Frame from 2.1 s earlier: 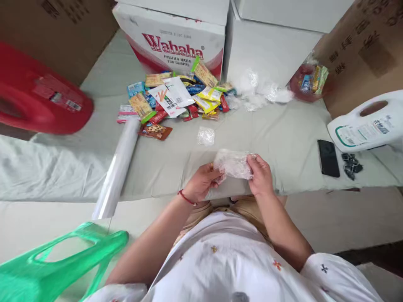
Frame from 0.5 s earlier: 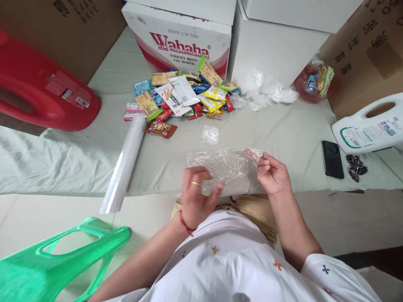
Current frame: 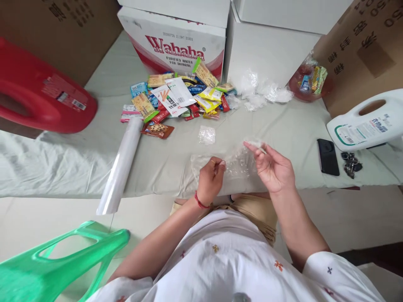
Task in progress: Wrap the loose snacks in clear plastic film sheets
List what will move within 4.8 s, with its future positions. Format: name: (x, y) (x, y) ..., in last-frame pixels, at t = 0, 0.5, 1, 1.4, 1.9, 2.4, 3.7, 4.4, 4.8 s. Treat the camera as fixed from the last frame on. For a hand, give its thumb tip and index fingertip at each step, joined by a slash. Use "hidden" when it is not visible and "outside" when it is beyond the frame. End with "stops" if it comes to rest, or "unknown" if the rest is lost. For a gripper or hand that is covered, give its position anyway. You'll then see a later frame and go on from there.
clear plastic film sheet: (230, 166) (226, 162) (221, 169) (223, 170) (232, 168) (226, 164) (224, 167) stops
small pink snack packet: hidden hidden hidden hidden hidden hidden (235, 117) (218, 162) (218, 162)
left hand: (227, 161)/(225, 168) (196, 146)/(198, 157) (186, 147)/(186, 161) (182, 159)/(173, 153) (210, 163)/(210, 149) (202, 161)/(203, 147) stops
right hand: (264, 146)/(262, 146) (262, 153)/(257, 157) (248, 153)/(252, 161) (258, 158)/(261, 166) (265, 152)/(265, 157) (232, 120)/(233, 122) (236, 110)/(240, 117) (223, 128)/(224, 126) (218, 110)/(228, 102)

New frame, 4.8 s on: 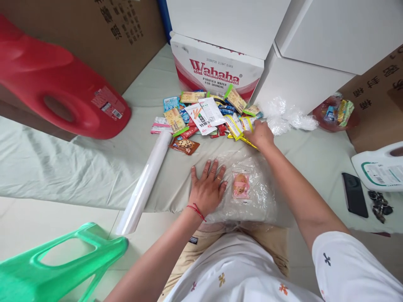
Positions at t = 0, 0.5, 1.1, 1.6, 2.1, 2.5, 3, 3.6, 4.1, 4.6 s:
clear plastic film sheet: (247, 191) (247, 191) (247, 191) (247, 191) (247, 191) (247, 191) (247, 191) (247, 191) (244, 194) (241, 203)
yellow snack packets: (240, 126) (239, 120) (276, 137) (287, 168) (303, 177) (303, 177) (285, 166) (236, 188) (241, 191) (241, 191)
small pink snack packet: (241, 185) (241, 185) (241, 185) (241, 185) (248, 175) (242, 119) stops
right hand: (244, 131)/(254, 124) (241, 127)/(248, 112) (269, 148)/(281, 130) (276, 172)/(282, 157) (253, 178)/(251, 176) (276, 150)/(286, 135) (280, 172)/(286, 156) (238, 198)/(233, 175) (243, 164)/(244, 149) (239, 174)/(237, 175)

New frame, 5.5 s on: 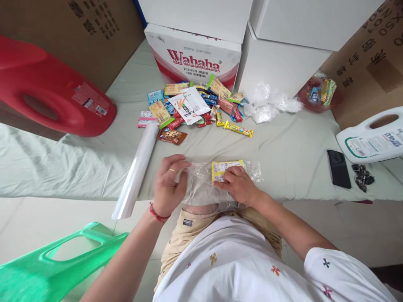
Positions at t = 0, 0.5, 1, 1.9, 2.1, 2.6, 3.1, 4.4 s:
clear plastic film sheet: (217, 181) (230, 180) (230, 181) (212, 173) (210, 174) (224, 173) (226, 174) (243, 173)
left hand: (184, 170)/(191, 166) (219, 185)/(230, 180) (214, 184)/(230, 183) (190, 172)/(191, 175) (187, 164)/(182, 159) (201, 163)/(199, 168) (201, 164)/(197, 167) (232, 172)/(233, 166)
right hand: (222, 184)/(213, 184) (230, 220)/(230, 198) (241, 189)/(234, 186) (231, 165)/(227, 165) (231, 165)/(228, 166) (241, 161)/(240, 161) (227, 174)/(220, 169) (248, 169)/(251, 171)

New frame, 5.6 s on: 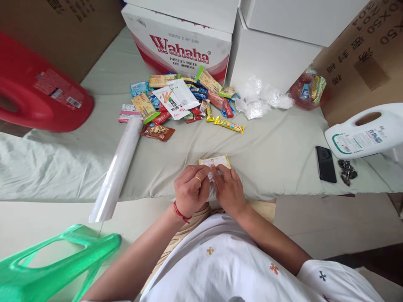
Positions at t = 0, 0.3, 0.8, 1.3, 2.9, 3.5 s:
clear plastic film sheet: (215, 165) (220, 164) (213, 167) (206, 169) (310, 85) (301, 80)
yellow snack packets: (215, 164) (221, 164) (215, 167) (207, 169) (310, 85) (301, 80)
left hand: (210, 175)/(218, 169) (217, 178)/(223, 162) (212, 180)/(220, 159) (205, 160)/(213, 150) (185, 174)/(185, 172) (189, 178)/(190, 179)
right hand: (215, 180)/(209, 166) (218, 187)/(211, 174) (217, 186)/(213, 166) (217, 166)/(208, 160) (323, 79)/(321, 79) (288, 115)/(289, 118)

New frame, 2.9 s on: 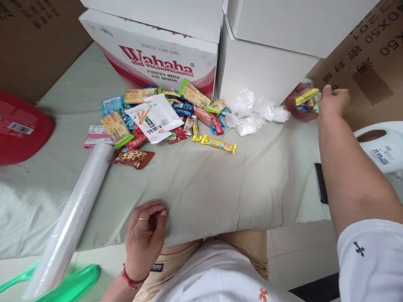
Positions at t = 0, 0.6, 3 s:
clear plastic film sheet: (307, 97) (299, 95) (247, 152)
yellow snack packets: (307, 97) (299, 95) (247, 152)
clear plastic film sheet: hidden (281, 122) (196, 185)
left hand: (163, 211)/(164, 209) (167, 219)/(170, 219) (181, 175)/(171, 164)
right hand: (322, 91)/(319, 91) (285, 133)/(286, 136) (248, 169)/(247, 149)

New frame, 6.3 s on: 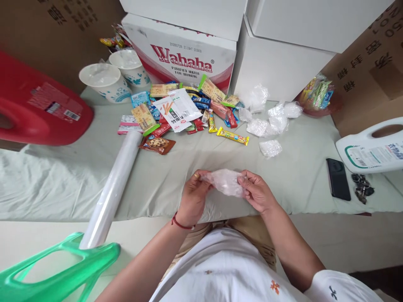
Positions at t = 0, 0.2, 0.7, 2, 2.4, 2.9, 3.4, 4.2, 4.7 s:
clear plastic film sheet: (225, 181) (217, 180) (219, 183) (226, 181) (230, 181) (229, 196) (212, 181) (225, 175) (227, 178)
left hand: (214, 177)/(210, 177) (207, 172)/(202, 179) (205, 174)/(196, 178) (195, 171)/(187, 173) (209, 174)/(200, 176) (203, 183)/(198, 181) (181, 162)/(173, 152) (194, 164)/(199, 169) (192, 162)/(194, 156)
right hand: (237, 176)/(240, 183) (233, 180)/(235, 180) (248, 164)/(249, 168) (271, 168)/(271, 170) (223, 186)/(224, 184) (256, 175)/(259, 174) (236, 145)/(238, 146) (244, 144)/(241, 137) (220, 213)/(212, 209)

